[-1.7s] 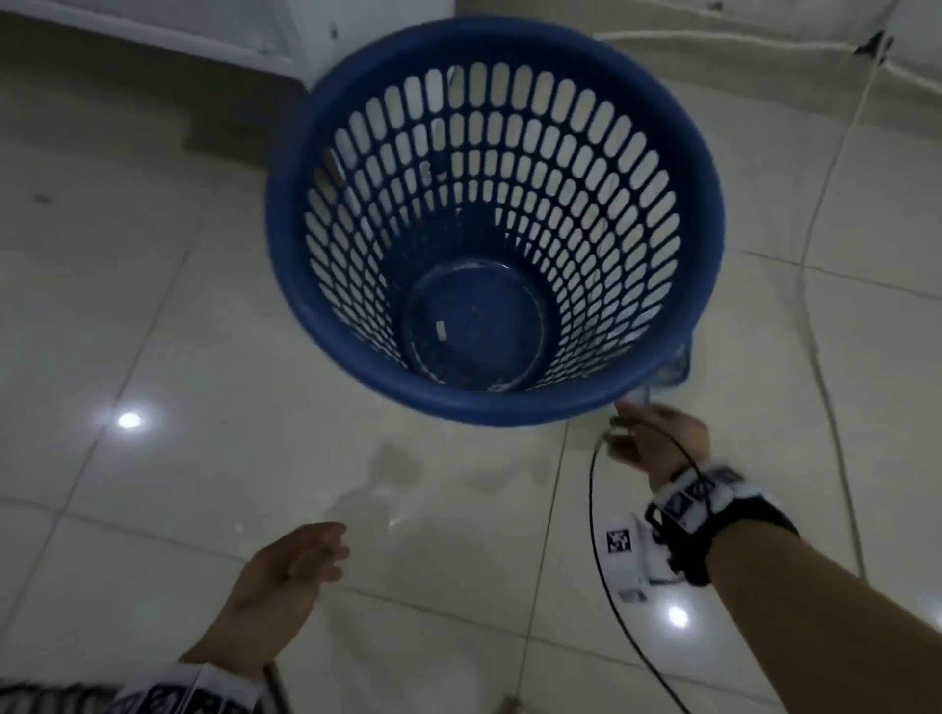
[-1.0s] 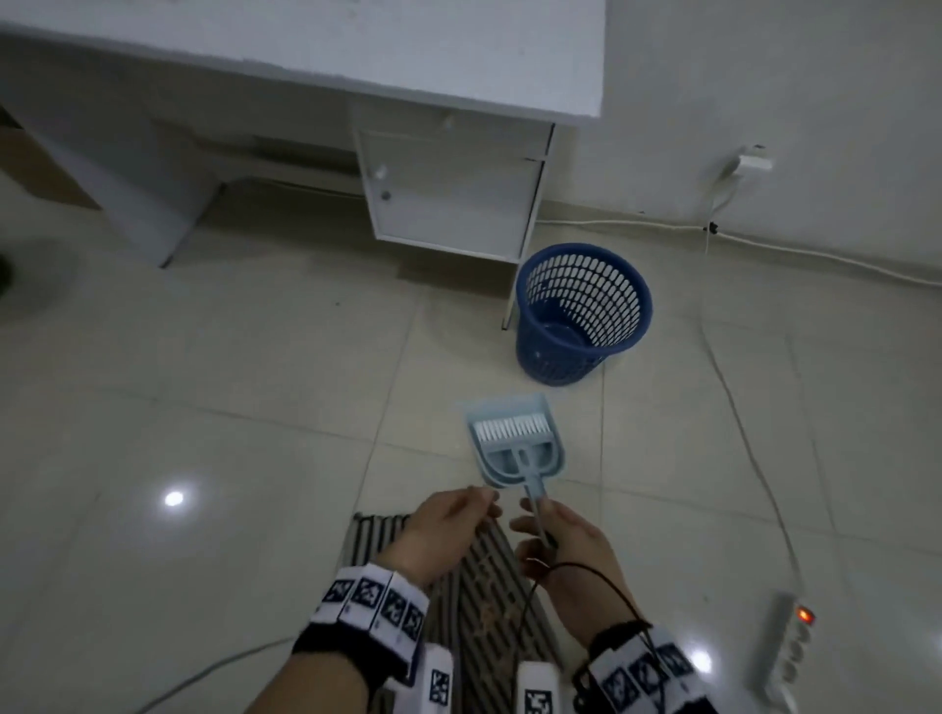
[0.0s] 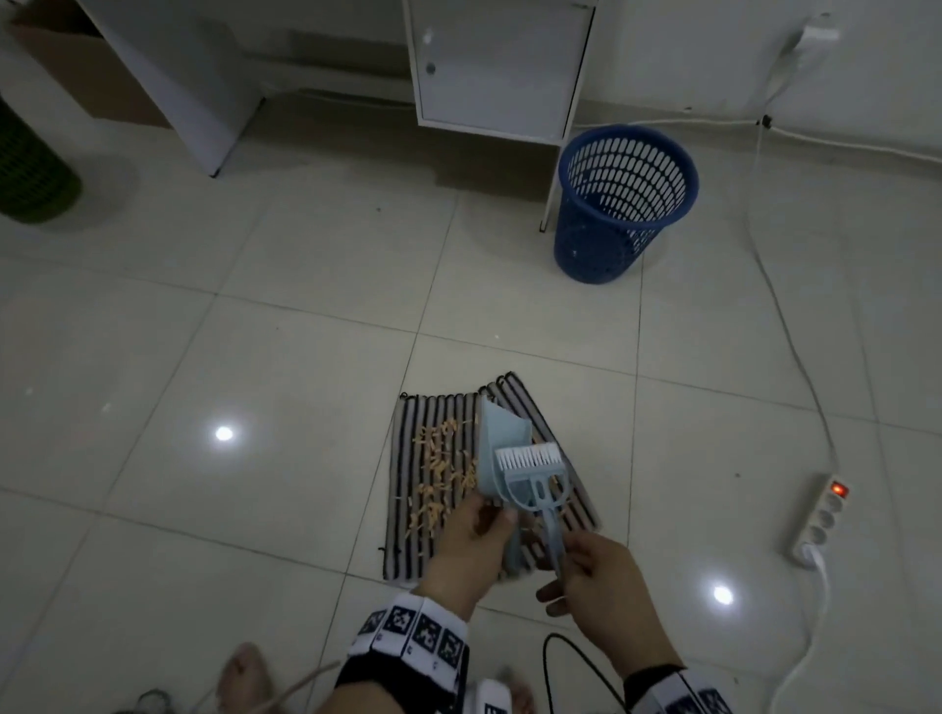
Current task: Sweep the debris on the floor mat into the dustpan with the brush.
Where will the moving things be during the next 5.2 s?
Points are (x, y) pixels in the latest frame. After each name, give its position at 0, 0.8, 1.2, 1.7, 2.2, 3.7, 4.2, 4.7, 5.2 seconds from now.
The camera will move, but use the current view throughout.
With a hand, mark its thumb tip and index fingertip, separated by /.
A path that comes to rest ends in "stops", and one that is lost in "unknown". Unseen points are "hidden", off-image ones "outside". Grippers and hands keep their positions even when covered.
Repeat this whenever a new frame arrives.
light blue dustpan: (500, 442) (354, 480) (345, 461) (364, 454) (375, 448) (380, 464) (370, 460) stops
small light blue hand brush: (534, 477) (444, 517) (397, 499) (418, 493) (403, 519) (419, 574) (419, 530) (443, 524) (424, 480)
left hand: (514, 506)/(519, 487) (327, 491)/(327, 506) (317, 461)/(319, 471) (339, 450)/(336, 464) (349, 445)/(350, 454) (355, 460)/(355, 469) (345, 457)/(344, 468) stops
right hand: (565, 561)/(545, 546) (484, 520)/(481, 537) (413, 488)/(423, 505) (434, 478)/(448, 496) (414, 497)/(429, 509) (417, 552)/(433, 555) (424, 511)/(438, 518) (446, 506)/(461, 513) (435, 459)/(448, 472)

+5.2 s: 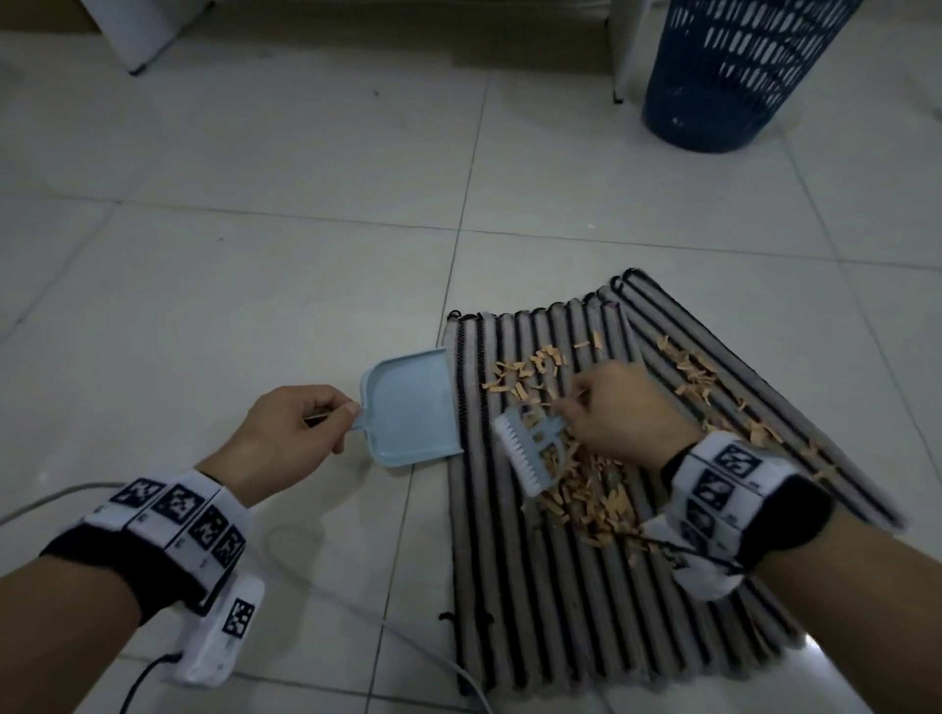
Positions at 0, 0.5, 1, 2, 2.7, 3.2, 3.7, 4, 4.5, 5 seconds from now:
light blue dustpan: (409, 409) (428, 412) (429, 426) (433, 424) (440, 424) (437, 428) (442, 435) (444, 433) (437, 443) (436, 442)
small light blue hand brush: (531, 445) (558, 313) (548, 340) (507, 383) (581, 338) (559, 340) (562, 354) (554, 375) (507, 415) (464, 397)
left hand: (350, 403)/(351, 429) (372, 405)/(369, 435) (380, 420)/(384, 427) (394, 431)/(387, 417) (399, 429)/(395, 422) (395, 437)/(392, 421) stops
right hand: (551, 396)/(586, 420) (569, 290)/(574, 301) (574, 324)/(575, 333) (528, 365)/(521, 371) (600, 315)/(603, 329) (574, 316)/(573, 332) (585, 338)/(586, 352) (567, 371)/(575, 382) (495, 380)/(509, 390) (449, 391)/(465, 394)

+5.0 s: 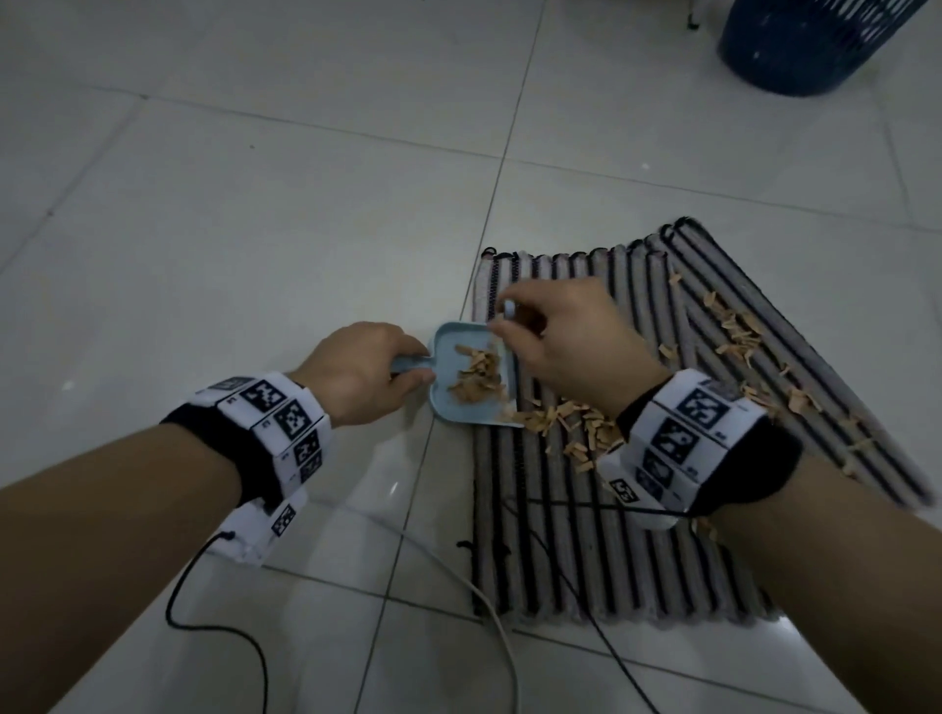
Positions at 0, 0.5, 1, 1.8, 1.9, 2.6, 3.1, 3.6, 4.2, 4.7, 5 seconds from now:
light blue dustpan: (469, 374) (469, 378) (467, 390) (462, 394) (464, 392) (456, 391) (453, 400) (449, 401) (449, 402) (444, 397) (438, 401)
small light blue hand brush: (508, 327) (578, 437) (598, 325) (500, 351) (513, 370) (563, 391) (517, 371) (532, 376) (541, 398) (551, 394) (570, 361)
left hand: (433, 366)/(427, 355) (427, 370)/(423, 361) (426, 390)/(417, 383) (422, 395)/(417, 380) (422, 395)/(417, 380) (408, 375)/(408, 358) (413, 399)/(403, 390) (406, 401)/(402, 387) (404, 397)/(404, 376) (393, 390)/(400, 372) (389, 404)/(389, 389)
right hand: (494, 318)/(508, 324) (596, 375)/(590, 387) (605, 320)/(614, 334) (500, 355)/(515, 371) (516, 332)/(518, 347) (586, 333)/(579, 343) (514, 378)/(524, 387) (530, 332)/(543, 338) (564, 344)/(561, 351) (573, 336)/(566, 345) (578, 327)/(580, 338)

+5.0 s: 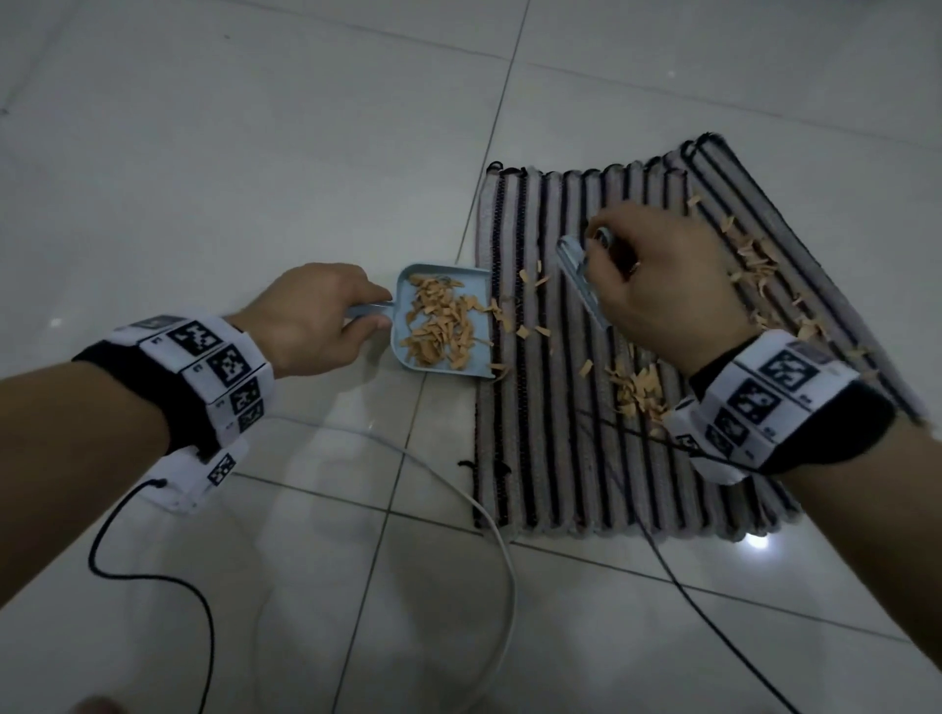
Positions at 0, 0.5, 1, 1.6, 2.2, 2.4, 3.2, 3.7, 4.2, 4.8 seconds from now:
light blue dustpan: (440, 319) (439, 327) (436, 285) (433, 265) (453, 300) (472, 304) (466, 290) (454, 292) (478, 299) (460, 302)
small light blue hand brush: (581, 275) (483, 306) (555, 328) (520, 349) (571, 287) (667, 243) (616, 248) (558, 246) (639, 227) (604, 236)
left hand: (389, 320)/(388, 307) (391, 332)/(389, 325) (378, 294)/(373, 281) (372, 282)/(368, 274) (393, 312)/(388, 297) (409, 314)/(407, 301) (411, 299)/(402, 284) (393, 298)/(392, 284) (422, 300)/(420, 282) (403, 305)/(403, 287)
right hand: (593, 237)/(594, 251) (505, 254)/(503, 272) (610, 264)/(602, 280) (565, 298)/(560, 308) (627, 229)/(621, 243) (753, 180)/(743, 190) (658, 250)/(635, 243) (599, 231)/(577, 226) (684, 202)/(669, 195) (639, 202)/(622, 209)

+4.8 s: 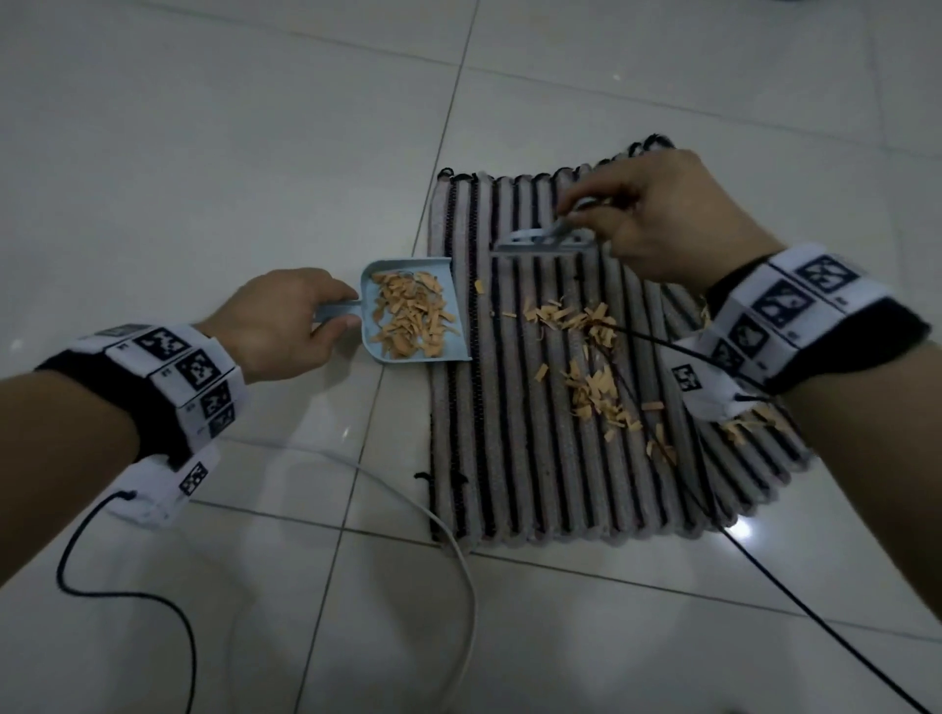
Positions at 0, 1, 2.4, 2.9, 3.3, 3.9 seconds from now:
light blue dustpan: (411, 311) (436, 325) (436, 344) (436, 347) (429, 336) (419, 336)
small light blue hand brush: (545, 240) (517, 279) (497, 350) (540, 330) (517, 291) (461, 301)
left hand: (350, 316)/(351, 297) (382, 329)/(380, 313) (384, 341)/(389, 319) (382, 348)/(386, 330) (374, 346)/(369, 342) (363, 343)/(367, 331)
right hand: (576, 205)/(561, 212) (515, 286)/(534, 310) (451, 313)/(484, 312) (506, 296)/(537, 303) (513, 231)/(536, 243) (454, 247)/(471, 256)

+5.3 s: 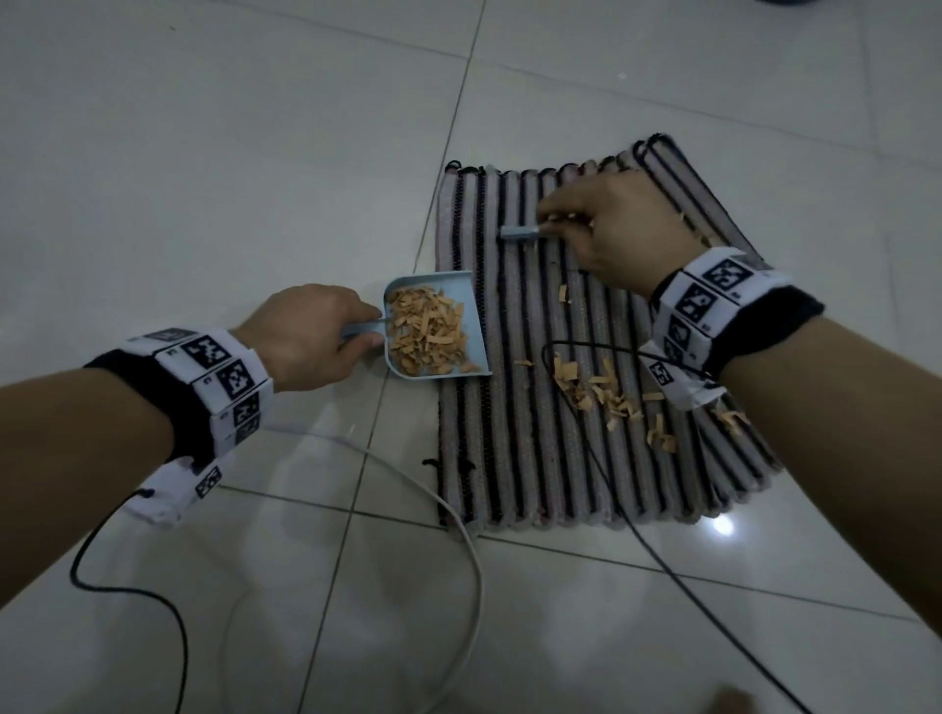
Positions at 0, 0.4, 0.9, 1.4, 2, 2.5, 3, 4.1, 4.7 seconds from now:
light blue dustpan: (433, 325) (438, 320) (437, 329) (439, 338) (439, 340) (440, 340) (435, 341) (431, 349) (440, 336)
small light blue hand brush: (523, 231) (592, 273) (537, 323) (671, 362) (572, 330) (497, 329) (556, 361) (467, 323) (619, 243)
left hand: (381, 334)/(375, 330) (385, 326)/(378, 320) (385, 329)/(385, 313) (386, 334)/(388, 314) (384, 341)/(386, 318) (385, 341)/(389, 322) (380, 334)/(386, 316) (381, 342)/(383, 328) (382, 335)/(380, 321)
right hand: (551, 218)/(543, 221) (625, 207)/(621, 220) (545, 270)/(558, 303) (662, 292)/(665, 312) (577, 273)/(590, 297) (469, 285)/(492, 295) (524, 301)/(570, 321) (436, 295)/(464, 301) (665, 181)/(662, 189)

